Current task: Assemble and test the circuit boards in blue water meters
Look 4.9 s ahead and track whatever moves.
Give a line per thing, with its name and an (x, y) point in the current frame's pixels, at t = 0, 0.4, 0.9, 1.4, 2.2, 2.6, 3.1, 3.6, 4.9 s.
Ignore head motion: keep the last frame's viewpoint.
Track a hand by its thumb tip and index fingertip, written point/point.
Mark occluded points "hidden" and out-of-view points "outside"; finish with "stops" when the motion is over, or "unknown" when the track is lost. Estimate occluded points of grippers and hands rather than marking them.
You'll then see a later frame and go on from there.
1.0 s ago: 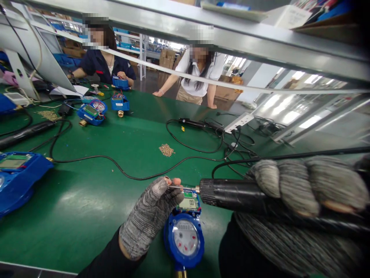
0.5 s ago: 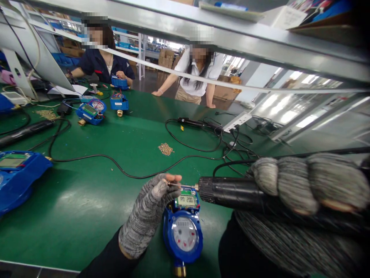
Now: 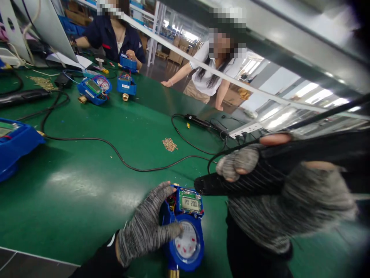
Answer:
blue water meter with LCD: (184, 229) (183, 227) (184, 226) (186, 227) (193, 232) (195, 232) (198, 232) stops
black electric screwdriver: (272, 171) (246, 158) (236, 154) (310, 182) (267, 219) stops
left hand: (178, 227)/(173, 190) (182, 250)/(173, 191) (187, 252)/(176, 197) (163, 206)/(168, 196) (173, 191)/(173, 190) (178, 191)/(181, 188) (171, 214)/(175, 201) (172, 218)/(176, 199) (171, 204)/(178, 194)
right hand: (325, 156)/(274, 141) (248, 143)/(238, 137) (231, 145)/(221, 137) (308, 168)/(294, 158) (202, 217)/(202, 194) (197, 223)/(194, 195) stops

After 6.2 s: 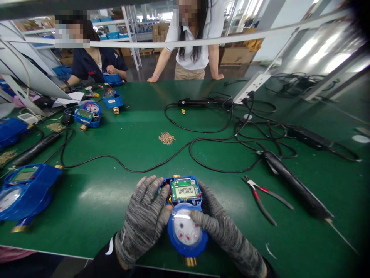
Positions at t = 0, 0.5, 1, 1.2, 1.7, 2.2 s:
blue water meter with LCD: (187, 217) (185, 217) (184, 218) (186, 216) (185, 217) (164, 213)
left hand: (164, 203)/(167, 187) (167, 189)/(173, 183) (172, 194)/(162, 174) (176, 194)/(166, 175) (177, 195)/(169, 177) (165, 241)/(147, 209)
right hand: (192, 209)/(193, 181) (193, 210)/(192, 180) (197, 198)/(196, 180) (196, 194)/(194, 179) (196, 196)/(194, 179) (174, 223)/(182, 188)

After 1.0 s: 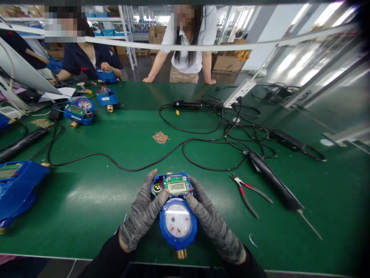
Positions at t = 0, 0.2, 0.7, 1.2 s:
blue water meter with LCD: (176, 212) (177, 210) (176, 211) (157, 208)
left hand: (165, 189)/(156, 171) (169, 189)/(160, 172) (170, 190)/(163, 174) (157, 236)/(140, 205)
right hand: (188, 192)/(187, 176) (187, 189)/(186, 175) (187, 190)/(186, 176) (167, 216)/(175, 184)

